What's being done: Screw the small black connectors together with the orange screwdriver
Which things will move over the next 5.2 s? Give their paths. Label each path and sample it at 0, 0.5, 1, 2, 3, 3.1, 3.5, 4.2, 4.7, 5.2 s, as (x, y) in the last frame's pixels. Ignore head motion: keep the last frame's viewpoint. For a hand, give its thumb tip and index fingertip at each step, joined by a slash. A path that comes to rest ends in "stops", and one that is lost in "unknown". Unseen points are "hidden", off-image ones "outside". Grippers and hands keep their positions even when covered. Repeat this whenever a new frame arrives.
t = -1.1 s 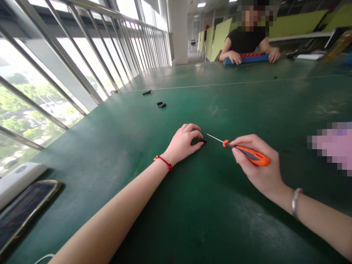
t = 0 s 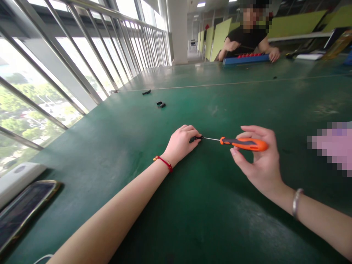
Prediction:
orange and black screwdriver: (237, 143) (237, 150) (238, 153) (237, 148) (238, 148) (238, 154) (237, 152) (241, 147) (221, 148) (221, 148)
right hand: (231, 150)/(240, 134) (228, 151)/(229, 144) (230, 151)/(234, 140) (231, 151)/(234, 143) (231, 153)/(237, 138) (228, 153)/(231, 145) (229, 155)/(231, 147) (234, 150)/(231, 144) (219, 158)/(217, 152) (220, 157)/(216, 152)

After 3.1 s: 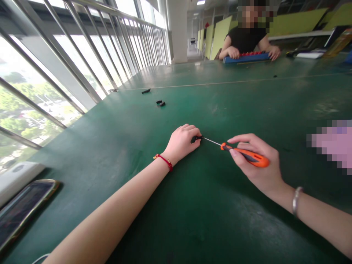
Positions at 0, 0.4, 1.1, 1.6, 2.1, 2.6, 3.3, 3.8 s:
orange and black screwdriver: (238, 153) (237, 150) (242, 145) (221, 147) stops
thin black connector piece: (197, 137) (198, 138) (198, 137) (198, 136) (198, 136) (201, 131) (203, 147) (201, 149)
left hand: (198, 140)/(200, 140) (198, 139)/(200, 140) (201, 140)/(202, 139) (200, 139)/(201, 137) (200, 138)/(202, 138) (203, 134)/(203, 134) (205, 151)/(205, 150) (202, 152)/(202, 151)
right hand: (229, 152)/(231, 143) (229, 154)/(231, 145) (234, 148)/(232, 143) (219, 157)/(217, 150) (220, 155)/(216, 150) (219, 155)/(215, 147) (220, 153)/(217, 149) (219, 155)/(215, 151)

